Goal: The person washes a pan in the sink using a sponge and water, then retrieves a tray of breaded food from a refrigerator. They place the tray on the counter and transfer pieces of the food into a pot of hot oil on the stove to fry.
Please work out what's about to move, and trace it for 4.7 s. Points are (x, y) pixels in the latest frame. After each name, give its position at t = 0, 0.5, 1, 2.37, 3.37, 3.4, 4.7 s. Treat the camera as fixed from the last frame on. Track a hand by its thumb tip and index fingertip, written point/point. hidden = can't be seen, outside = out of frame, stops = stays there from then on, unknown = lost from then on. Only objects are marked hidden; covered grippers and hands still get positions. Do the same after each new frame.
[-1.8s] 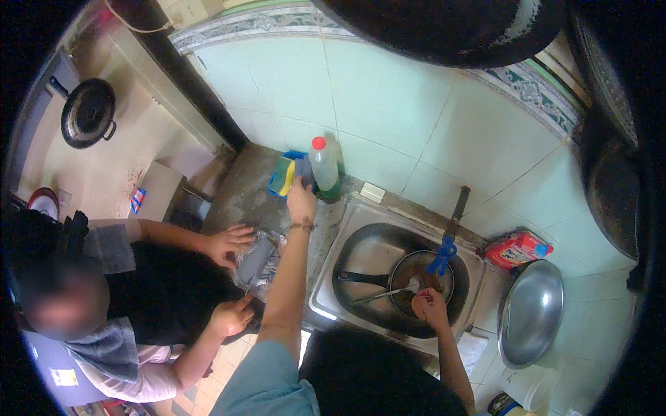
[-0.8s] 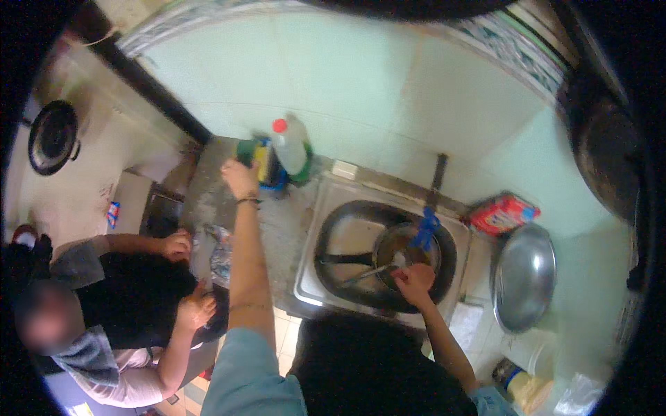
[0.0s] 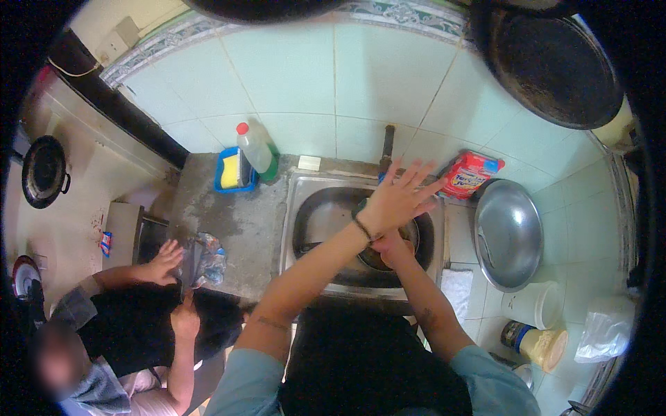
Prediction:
yellow and green sponge: (317, 196) (386, 223) (372, 252) (352, 242) (341, 237) (339, 246) (374, 247)
small orange bowl: (394, 256) (393, 256) (361, 246) (346, 249) (339, 253) (344, 260) (360, 263)
left hand: (428, 201)/(442, 176) (374, 206)/(371, 179) (361, 248)/(355, 236) (333, 231)/(342, 231) (322, 244)/(330, 242) (329, 242)/(336, 241) (354, 261)/(357, 261)
right hand: (374, 232)/(379, 206) (375, 228)/(379, 221) (367, 250)/(370, 246) (354, 244)/(357, 239) (343, 231)/(345, 220) (342, 243)/(343, 231) (366, 232)/(359, 233)

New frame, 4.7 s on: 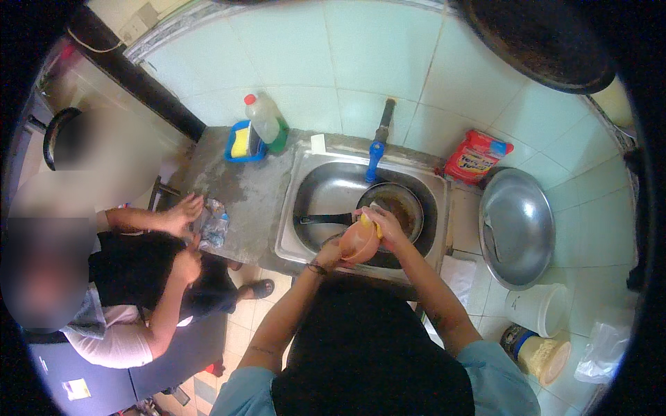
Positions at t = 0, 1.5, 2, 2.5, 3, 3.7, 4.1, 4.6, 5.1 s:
yellow and green sponge: (370, 224) (389, 224) (402, 244) (382, 214) (388, 198) (386, 203) (382, 199) (373, 219) (373, 209)
small orange bowl: (358, 242) (270, 168) stops
long metal ladle: (375, 213) (375, 213) (357, 225) (362, 226) (363, 229) (366, 228) (367, 234) (361, 225) (368, 232)
left hand: (354, 240)/(359, 242) (280, 180)/(283, 181) (345, 243)/(341, 236) (357, 238)/(361, 247) (355, 245)/(358, 253) (353, 243)/(353, 250) (354, 248)/(347, 252) (355, 240)/(353, 253) (363, 236)/(360, 252)
right hand: (367, 211)/(362, 213) (394, 214)/(384, 215) (406, 235)/(398, 238) (385, 219)/(388, 210) (389, 205)/(389, 195) (386, 199)/(381, 201) (377, 197)/(383, 198) (377, 207)/(371, 210) (369, 212)/(372, 203)

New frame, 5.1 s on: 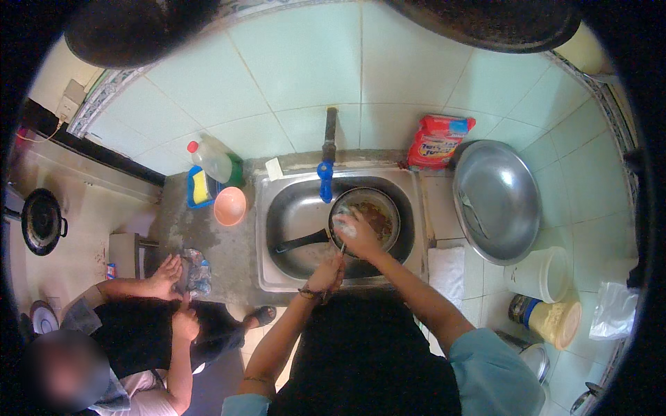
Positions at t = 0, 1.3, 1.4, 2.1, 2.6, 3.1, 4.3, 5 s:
yellow and green sponge: (343, 222) (383, 237) (383, 238) (394, 240) (384, 234) (355, 233) (343, 239) (349, 210)
long metal ladle: (342, 249) (239, 264) stops
frying pan with black handle: (365, 220) (365, 220) (365, 220) (368, 227) (332, 219) (367, 225) stops
left hand: (339, 252)/(341, 268) (241, 275)/(234, 272) (239, 275)/(231, 271) (331, 271)/(319, 278) (316, 290)/(308, 287) (345, 274)/(342, 284) (353, 275)/(349, 284) (353, 275)/(348, 285)
right hand: (340, 226)/(341, 215) (378, 224)/(377, 229) (378, 226)/(377, 228) (391, 230)/(391, 227) (379, 235)/(385, 225) (357, 240)/(357, 226) (345, 235)/(347, 233) (345, 217)/(347, 216)

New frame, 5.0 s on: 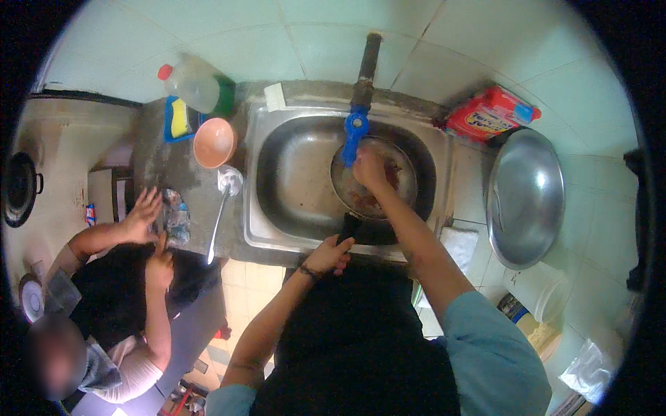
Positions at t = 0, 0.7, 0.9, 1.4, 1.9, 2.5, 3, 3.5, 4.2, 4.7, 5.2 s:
yellow and green sponge: (359, 155) (386, 172) (381, 170) (386, 180) (383, 167) (369, 182) (381, 165) (353, 175) (379, 156) (386, 157) (391, 168)
right hand: (354, 163)/(355, 161) (387, 176)/(387, 167) (385, 174)/(386, 163) (392, 184)/(390, 173) (388, 171)/(388, 166) (378, 177)/(373, 172) (378, 172)/(375, 168) (363, 167)/(362, 162) (387, 161)/(384, 159) (395, 165)/(393, 160) (397, 169)/(395, 163)

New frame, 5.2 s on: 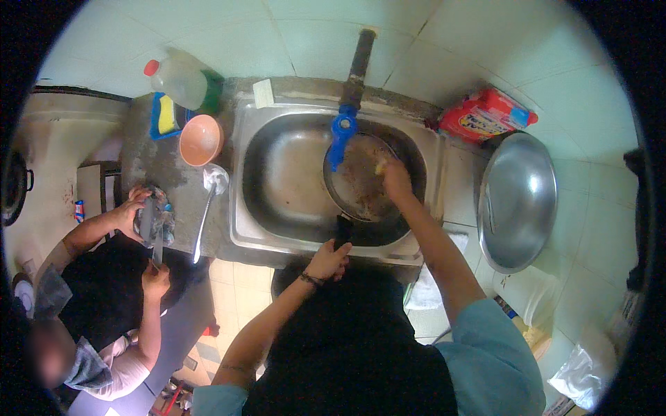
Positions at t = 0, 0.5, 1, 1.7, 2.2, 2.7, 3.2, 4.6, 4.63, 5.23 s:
yellow and green sponge: (381, 167) (383, 173) (361, 202) (356, 196) (370, 197) (354, 200) (371, 190) (379, 200) (377, 200) (379, 213)
left hand: (349, 244)/(342, 245) (350, 246)/(338, 243) (350, 247)/(333, 241) (349, 245)/(330, 237) (348, 243)/(337, 241) (345, 245)/(334, 240) (346, 245)/(331, 236) (347, 247)/(337, 249) (347, 246)/(336, 247) (346, 244)/(334, 238)
right hand: (387, 168)/(385, 162) (387, 170)/(384, 164) (373, 202)/(370, 196) (367, 195)/(366, 189) (369, 201)/(365, 191) (365, 198)/(363, 190) (369, 198)/(369, 187) (371, 204)/(375, 198) stops

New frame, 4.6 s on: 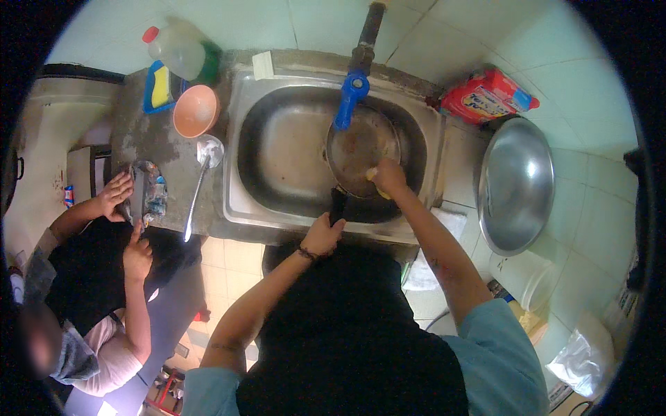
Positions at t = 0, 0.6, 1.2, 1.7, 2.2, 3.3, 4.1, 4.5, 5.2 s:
yellow and green sponge: (374, 176) (376, 189) (383, 164) (371, 186) (385, 199) (368, 146) (341, 149) (334, 152) (329, 154)
frying pan with black handle: (363, 152) (363, 149) (363, 149) (364, 146) (348, 145) (341, 132) (342, 132) (324, 150) (314, 137)
left hand: (344, 220)/(333, 221) (343, 218)/(330, 212) (344, 217)/(336, 221) (339, 213)/(330, 215) (331, 213)/(322, 217) (311, 218)/(298, 206) (316, 221)/(309, 214) (309, 230)/(304, 227) (301, 220)/(295, 216)
right hand: (367, 179)/(372, 173) (365, 177)/(373, 172) (378, 152)/(382, 149) (363, 176)/(368, 166) (346, 123)/(351, 107) (363, 143)/(366, 130) (338, 155)/(333, 144) (325, 138)/(322, 137) (326, 128)/(317, 134)

